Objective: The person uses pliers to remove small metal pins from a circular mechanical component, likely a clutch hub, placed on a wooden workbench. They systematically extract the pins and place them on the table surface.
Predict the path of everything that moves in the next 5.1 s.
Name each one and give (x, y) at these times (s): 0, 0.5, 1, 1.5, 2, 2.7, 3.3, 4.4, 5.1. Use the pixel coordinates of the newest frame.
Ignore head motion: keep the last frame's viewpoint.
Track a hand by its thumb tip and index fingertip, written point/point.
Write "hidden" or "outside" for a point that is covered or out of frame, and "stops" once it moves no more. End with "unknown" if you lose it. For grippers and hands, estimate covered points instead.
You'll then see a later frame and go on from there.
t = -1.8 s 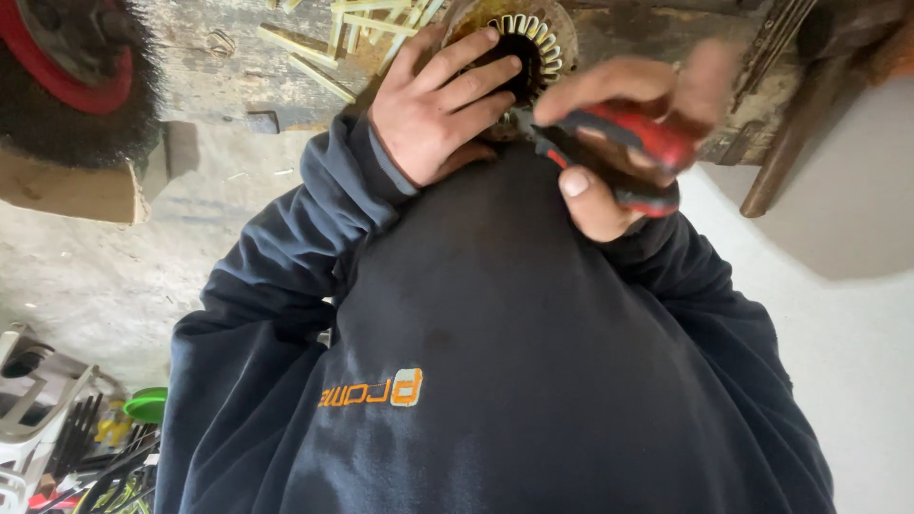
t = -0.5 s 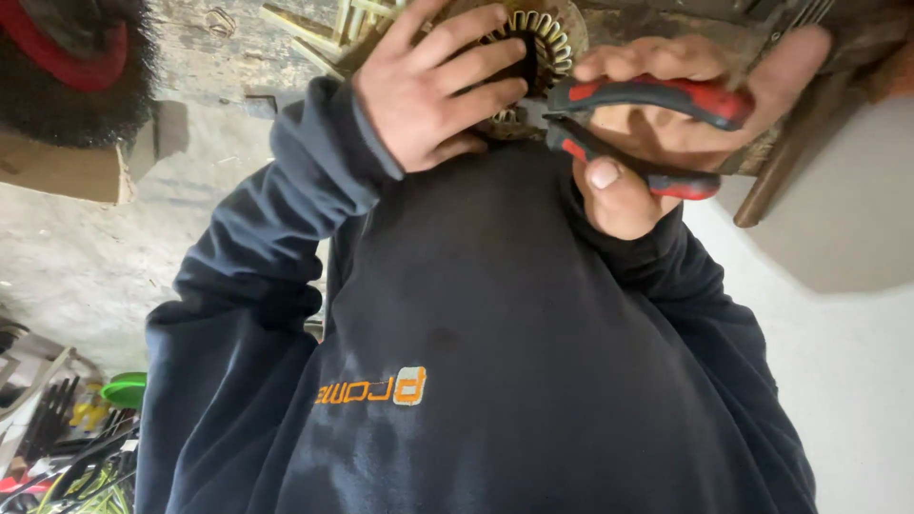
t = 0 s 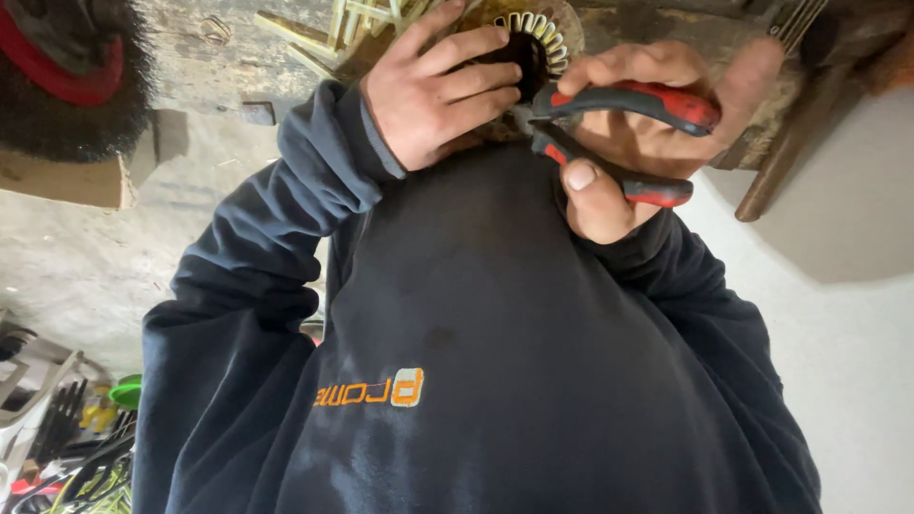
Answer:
red and black cutting pliers: (600, 134) (602, 224) (703, 118) (611, 116) (606, 121) (609, 127) (723, 251) (716, 102) (701, 100)
round slotted metal stator: (514, 63) (510, 62) (517, 63) (509, 64) (508, 62) (514, 65) (517, 72) (527, 39) (527, 39)
pale insulation strip: hidden (507, 131) (459, 130) hidden hidden hidden hidden hidden hidden
left hand: (471, 122)/(500, 96) (484, 140)/(513, 98) (439, 151)/(436, 122) (449, 133)/(471, 83) (475, 120)/(480, 91) (471, 144)/(488, 95) (479, 142)/(506, 94) (542, 165)/(562, 96) (563, 180)/(545, 177)
right hand: (576, 165)/(773, 54) (564, 224)/(667, 217) (715, 150)/(872, 16) (598, 144)/(817, 3) (581, 156)/(784, 31) (599, 144)/(809, 39) (634, 180)/(762, 142) (761, 99)/(887, 3) (726, 152)/(814, 45)

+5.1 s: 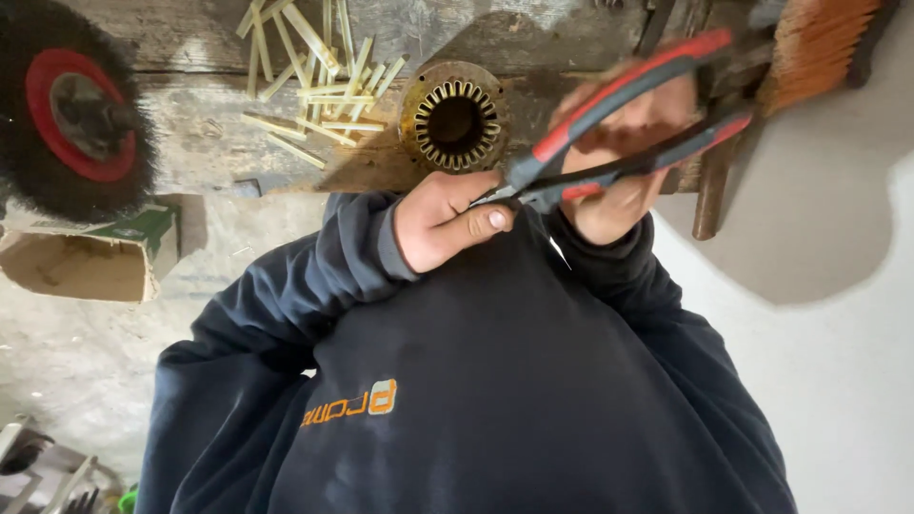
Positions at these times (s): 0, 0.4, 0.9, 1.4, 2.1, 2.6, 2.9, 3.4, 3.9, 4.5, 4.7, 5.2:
red and black cutting pliers: (600, 140) (589, 120) (584, 166) (550, 210) (591, 146) (591, 144) (586, 144) (585, 143) (581, 134) (597, 158) (604, 123) (585, 101)
round slotted metal stator: (454, 120) (454, 120) (454, 120) (454, 120) (454, 120) (478, 125) (477, 123) (474, 129) (470, 127) (477, 132) stops
pale insulation strip: hidden hidden hidden hidden hidden hidden hidden hidden hidden (517, 166) (436, 131) (406, 84)
left hand: (507, 220)/(497, 221) (500, 205)/(495, 224) (506, 230)/(496, 226) (510, 250)/(495, 232) (446, 178)/(442, 159) (471, 189)/(471, 167) (477, 186)/(474, 163) (469, 187)/(470, 167) (471, 182)/(472, 159) (501, 168)/(492, 152) (425, 129)/(416, 113) (442, 168)/(433, 112)
right hand: (630, 176)/(673, 87) (560, 193)/(548, 165) (635, 205)/(640, 140) (560, 189)/(553, 153) (609, 158)/(602, 103) (612, 155)/(607, 94) (617, 158)/(611, 92) (611, 155)/(609, 94) (602, 147)/(596, 100) (602, 141)/(607, 98) (637, 124)/(625, 75) (627, 94)/(602, 42)

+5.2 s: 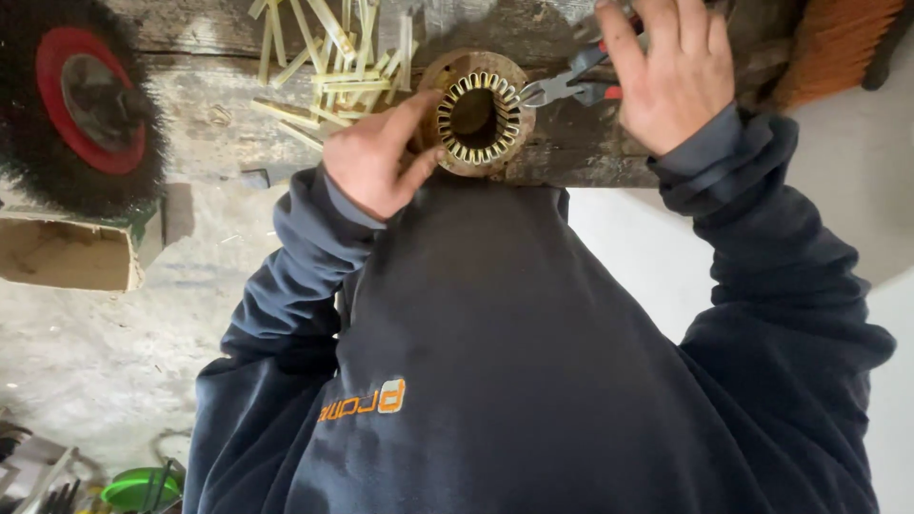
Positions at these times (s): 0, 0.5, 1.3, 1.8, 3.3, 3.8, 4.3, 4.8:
red and black cutting pliers: (593, 77) (566, 99) (583, 74) (578, 69) (585, 94) (577, 91) (566, 81) (544, 140)
round slotted metal stator: (474, 114) (474, 115) (471, 115) (469, 114) (476, 125) (474, 136) (454, 134) (451, 130)
left hand: (440, 149)/(430, 89) (440, 154)/(431, 88) (440, 154)/(434, 86) (437, 159)/(432, 86) (446, 169)/(434, 91) (499, 192)/(492, 90) (483, 191)/(462, 86) (467, 177)/(475, 88)
right hand: (638, 70)/(614, 12) (598, 79)/(593, 62) (625, 50)/(603, 4) (623, 34)/(612, 23) (630, 80)/(626, 50) (597, 75)/(590, 57) (606, 76)/(604, 58) (569, 154)/(572, 127)

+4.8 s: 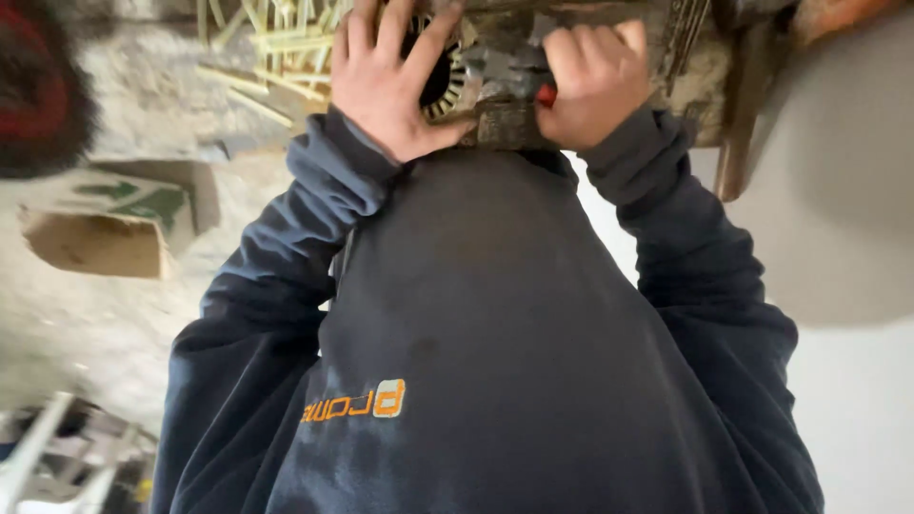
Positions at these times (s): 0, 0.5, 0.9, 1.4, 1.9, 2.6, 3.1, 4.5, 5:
red and black cutting pliers: (534, 76) (548, 70) (529, 64) (522, 46) (517, 23) (523, 63) (536, 83) hidden hidden
round slotted metal stator: (426, 69) (425, 87) (402, 89) (410, 86) (410, 86) (404, 87) (394, 70) (417, 87) (418, 95)
pale insulation strip: hidden hidden hidden hidden hidden (451, 61) (449, 102) hidden hidden
left hand: (450, 124)/(447, 15) (454, 125)/(459, 56) (367, 76)/(365, 49) (416, 102)/(402, 35) (423, 107)/(418, 42) (419, 110)/(415, 46) (439, 115)/(443, 85) (441, 151)/(412, 52) (443, 151)/(415, 53)
right hand: (564, 90)/(565, 57) (577, 79)/(575, 39) (567, 64)/(527, 12) (583, 36)/(544, 4) (553, 32)/(553, 19) (555, 70)/(541, 40) (572, 88)/(560, 49) unknown

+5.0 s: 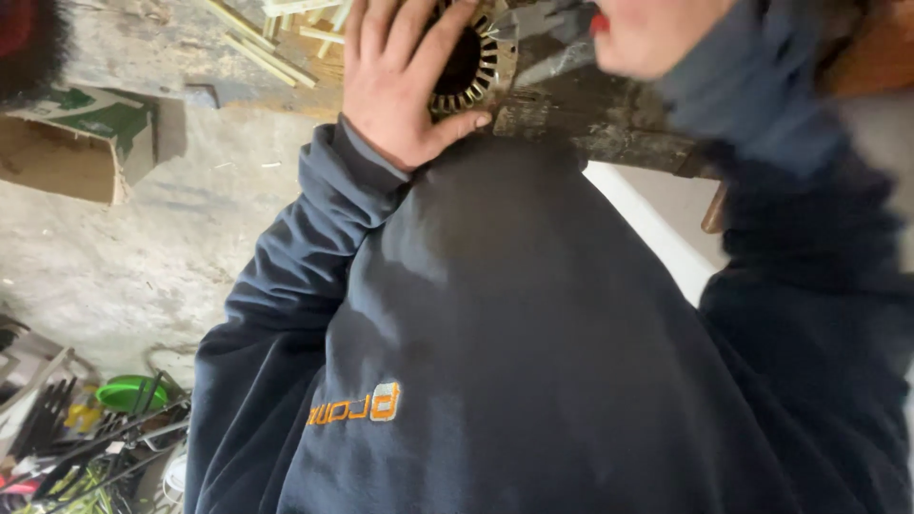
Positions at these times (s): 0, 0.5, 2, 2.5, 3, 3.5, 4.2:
red and black cutting pliers: hidden (626, 32) (580, 28) (556, 77) (586, 44) (567, 38) (566, 14)
round slotted metal stator: (457, 57) (461, 73) (448, 84) (452, 62) (438, 62) (448, 69) (452, 74)
left hand: (472, 124)/(463, 6) (496, 103)/(517, 14) (442, 145)/(479, 36) (485, 97)/(494, 4) (390, 24)/outside (472, 114)/(470, 30) (490, 114)/(515, 23)

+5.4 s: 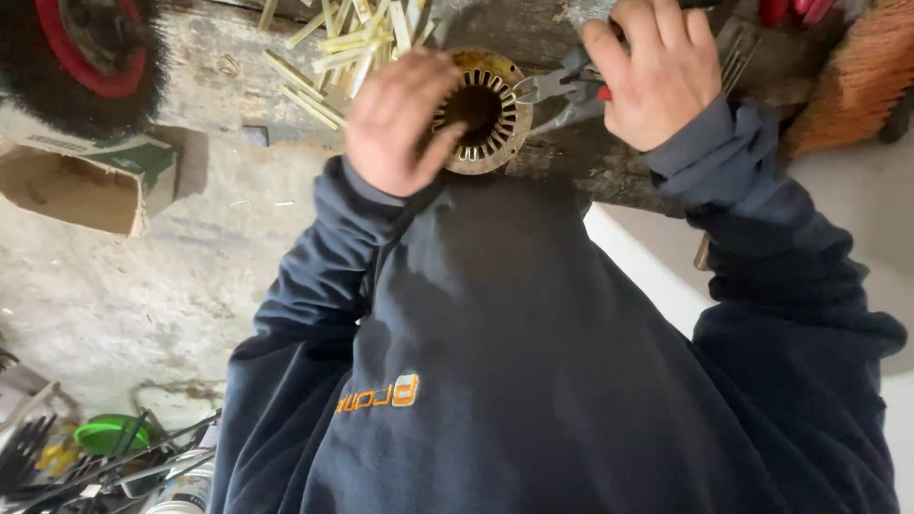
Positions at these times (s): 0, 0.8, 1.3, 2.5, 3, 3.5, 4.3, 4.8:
red and black cutting pliers: (583, 79) (586, 68) (560, 63) (574, 97) (557, 92) (599, 84) (545, 107) (548, 70)
pale insulation strip: hidden (450, 76) (412, 49) hidden hidden hidden hidden hidden
pale insulation strip: hidden hidden hidden hidden (519, 81) (497, 126) hidden hidden
left hand: (459, 115)/(444, 65) (447, 97)/(448, 67) (499, 138)/(480, 58) (420, 103)/(400, 44) (485, 147)/(496, 78) (485, 141)/(484, 114) (466, 129)/(472, 68) (490, 173)/(482, 65)
right hand: (627, 75)/(602, 41) (627, 69)/(604, 22) (609, 39)/(581, 18) (612, 98)/(591, 53) (580, 84)/(574, 67) (667, 80)/(637, 32) (574, 87)/(562, 75) (580, 40)/(557, 27)

